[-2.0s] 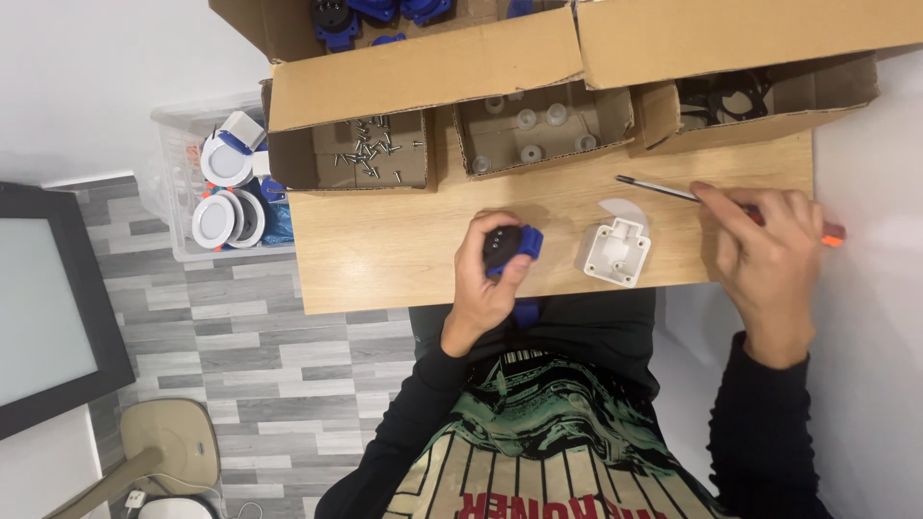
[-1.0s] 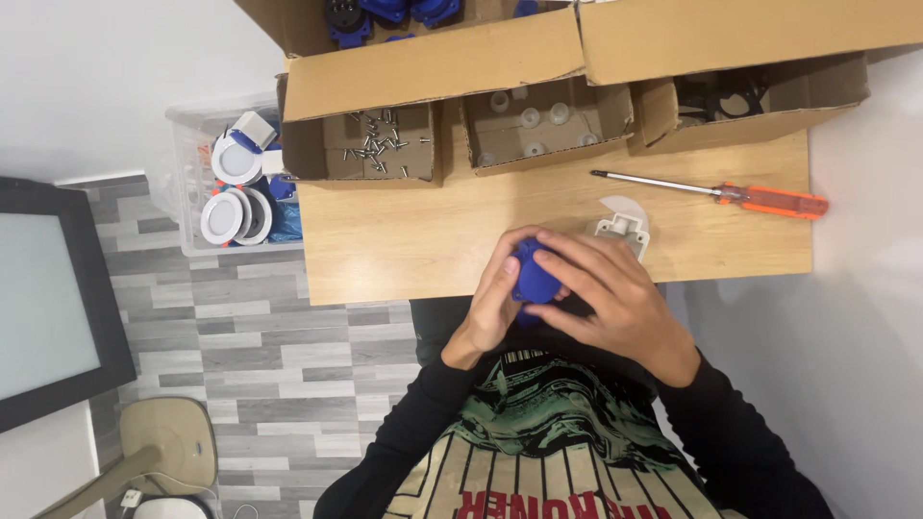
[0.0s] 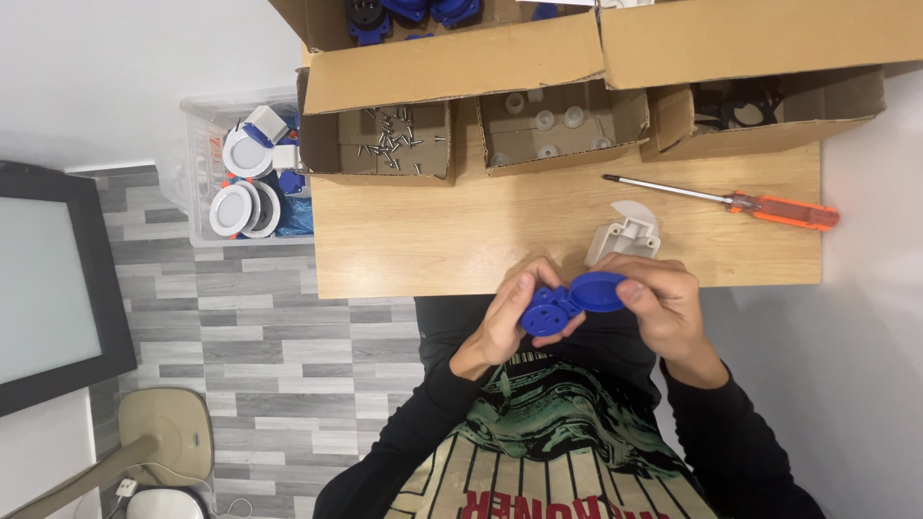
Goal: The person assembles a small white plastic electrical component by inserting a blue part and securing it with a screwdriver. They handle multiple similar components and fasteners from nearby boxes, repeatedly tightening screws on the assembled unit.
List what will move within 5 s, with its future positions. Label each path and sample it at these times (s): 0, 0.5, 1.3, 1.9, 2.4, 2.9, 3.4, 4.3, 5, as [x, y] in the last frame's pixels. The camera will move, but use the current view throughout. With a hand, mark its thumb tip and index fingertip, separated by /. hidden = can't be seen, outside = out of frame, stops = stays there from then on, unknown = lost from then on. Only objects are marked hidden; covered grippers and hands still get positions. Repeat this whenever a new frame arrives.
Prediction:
left hand: [522, 273]/[562, 294] [527, 282]/[563, 277] [528, 285]/[562, 301] [528, 296]/[552, 286] [545, 297]/[561, 279] [553, 305]/[568, 287] [527, 293]/[562, 301] [544, 310]/[558, 288] [580, 328]/[582, 283]
right hand: [620, 280]/[590, 288] [544, 316]/[554, 281] [609, 334]/[578, 292] [545, 322]/[558, 285] [544, 318]/[557, 283] [548, 322]/[562, 290] [583, 350]/[575, 298] [552, 332]/[557, 297] [588, 311]/[590, 279]

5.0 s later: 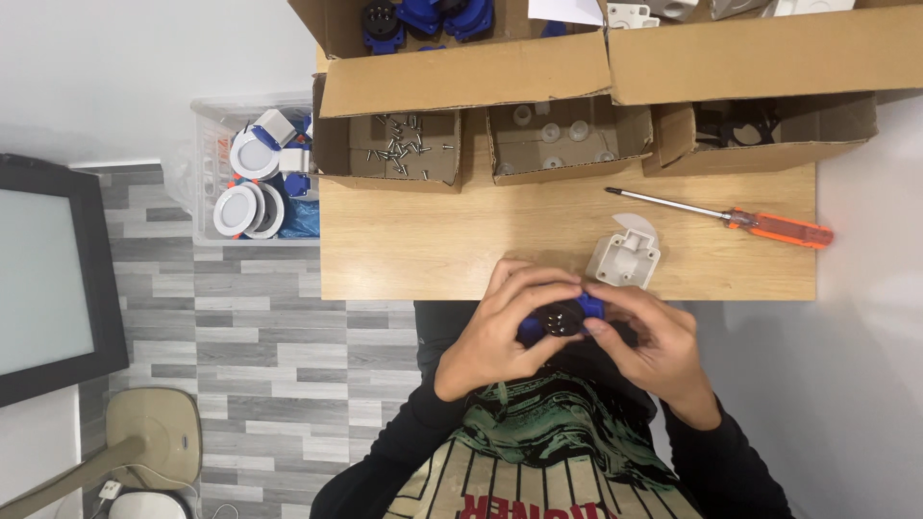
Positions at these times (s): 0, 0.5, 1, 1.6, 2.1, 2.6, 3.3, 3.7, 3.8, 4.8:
blue socket with flip lid: [564, 316] [568, 295] [565, 298] [574, 296] [574, 298] [579, 294] [575, 293] [569, 295] [568, 294] [576, 294]
left hand: [581, 334]/[585, 289] [564, 316]/[567, 269] [568, 332]/[564, 258] [570, 325]/[578, 294] [567, 319]/[573, 275] [575, 335]/[569, 261] [575, 324]/[572, 282] [559, 308]/[563, 258] [565, 307]/[567, 260] [574, 322]/[576, 291]
right hand: [589, 318]/[592, 287] [598, 334]/[594, 276] [586, 317]/[588, 299] [608, 309]/[601, 273] [597, 320]/[593, 295] [586, 314]/[595, 281] [598, 307]/[600, 267] [588, 310]/[590, 284] [592, 309]/[591, 285] [600, 314]/[592, 268]

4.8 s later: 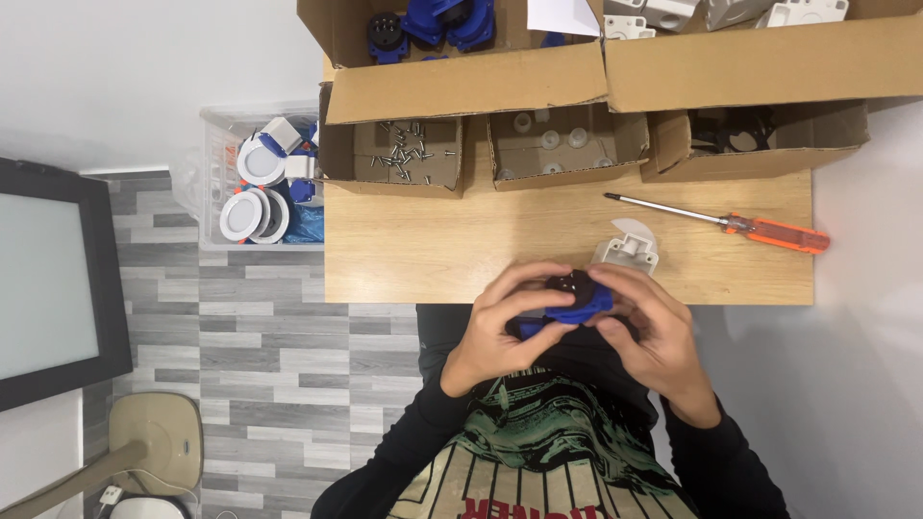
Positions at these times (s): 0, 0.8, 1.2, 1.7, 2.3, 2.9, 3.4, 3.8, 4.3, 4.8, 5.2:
blue socket with flip lid: [577, 297] [576, 297] [568, 302] [569, 304] [565, 300] [568, 301] [540, 305] [417, 195] [468, 119] [518, 42] [518, 42]
white plastic housing: [625, 257] [625, 257] [625, 257] [625, 257] [625, 257] [625, 257] [625, 257] [628, 277] [629, 274] [600, 270] [563, 261]
left hand: [574, 324]/[576, 293] [574, 323]/[570, 284] [575, 332]/[564, 267] [571, 323]/[564, 293] [571, 328]/[560, 309] [560, 325]/[567, 271] [559, 345]/[520, 307] [446, 224]/[433, 154] [460, 36]/outside [591, 295]/[579, 223] [569, 284]/[550, 216]
right hand: [600, 317]/[593, 271] [595, 319]/[594, 272] [575, 328]/[584, 292] [588, 325]/[585, 277] [585, 319]/[582, 274] [574, 323]/[583, 294] [616, 293]/[629, 266] [589, 296]/[615, 236] [595, 292]/[620, 231] [580, 292]/[624, 226] [577, 292]/[585, 209]

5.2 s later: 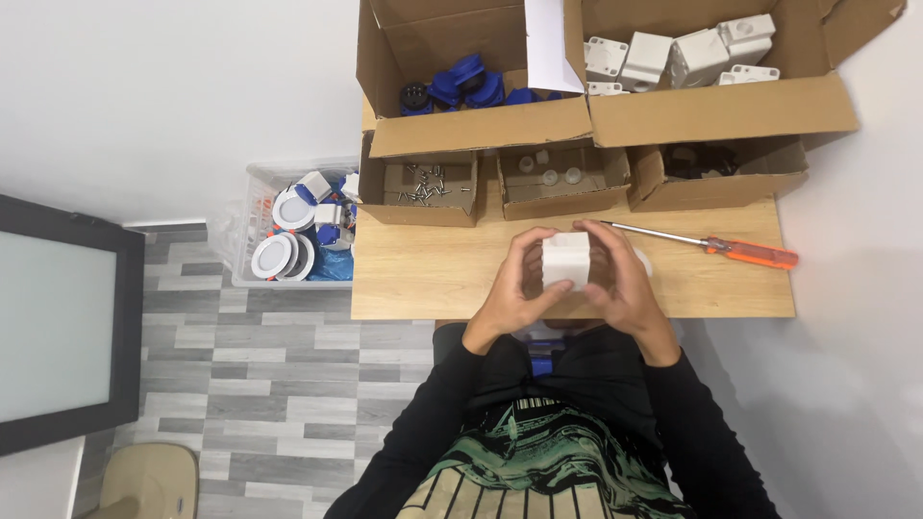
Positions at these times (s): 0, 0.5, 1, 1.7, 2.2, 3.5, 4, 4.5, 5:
left hand: [572, 287]/[553, 229] [576, 292]/[555, 224] [576, 297]/[547, 229] [568, 282]/[555, 223] [563, 293]/[557, 230] [578, 289]/[556, 225] [576, 287]/[551, 234] [591, 310]/[554, 221] [568, 283]/[563, 239]
right hand: [579, 290]/[583, 224] [566, 278]/[580, 227] [583, 284]/[591, 215] [577, 291]/[583, 245] [579, 268]/[587, 215] [572, 282]/[593, 230] [583, 278]/[584, 227] [576, 285]/[592, 228] [586, 281]/[571, 247]

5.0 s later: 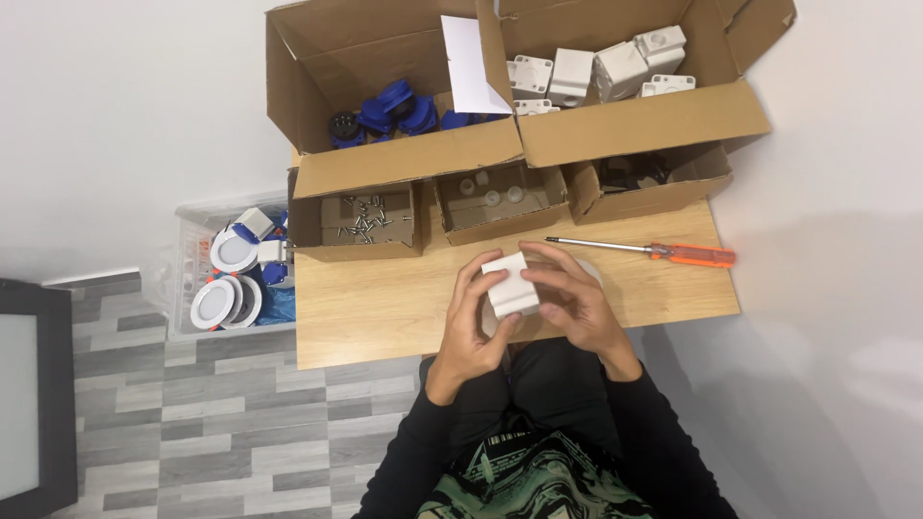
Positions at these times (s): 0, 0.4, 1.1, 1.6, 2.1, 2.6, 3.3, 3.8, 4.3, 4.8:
white plastic housing: [509, 285] [515, 280] [511, 286] [554, 232] [565, 167] [577, 99] stops
assembled white and blue socket unit: hidden hidden hidden hidden hidden hidden hidden hidden [231, 307] [412, 328]
small white threaded cap: hidden hidden hidden hidden hidden hidden hidden hidden [239, 304] [422, 321]
left hand: [520, 313]/[509, 269] [529, 324]/[494, 249] [526, 316]/[506, 285] [524, 310]/[501, 266] [517, 314]/[505, 284] [293, 301]/[273, 293] [323, 259]/[307, 256] [320, 262]/[299, 252] [245, 314]/[215, 313] [437, 357]/[407, 303]
right hand: [538, 310]/[519, 274] [528, 310]/[528, 264] [513, 317]/[518, 255] [541, 277]/[576, 208] [575, 37]/[613, 8] [586, 261]/[599, 248] [551, 280]/[553, 273] [554, 282]/[555, 275] [560, 285]/[561, 279] [541, 311]/[543, 288]

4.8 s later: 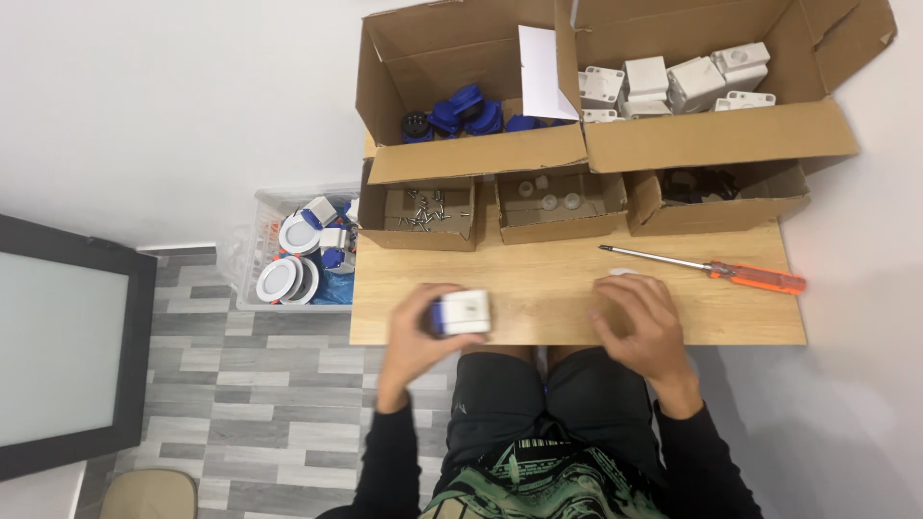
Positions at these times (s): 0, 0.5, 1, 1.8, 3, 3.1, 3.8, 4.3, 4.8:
assembled white and blue socket unit: [461, 313] [527, 311] [527, 313] [531, 317] [534, 317] [535, 318] [529, 310] stops
small white threaded cap: [472, 307] [538, 308] [539, 308] hidden hidden hidden hidden [466, 256] [485, 239]
left hand: [483, 343]/[460, 289] [540, 328]/[545, 293] [544, 318]/[549, 299] [546, 318]/[556, 314] [546, 320]/[557, 312] [553, 317]/[558, 298] [538, 296]/[542, 287] [440, 237]/[490, 254] [487, 240]/[484, 228]
right hand: [590, 311]/[594, 288] [544, 337]/[546, 285] stops

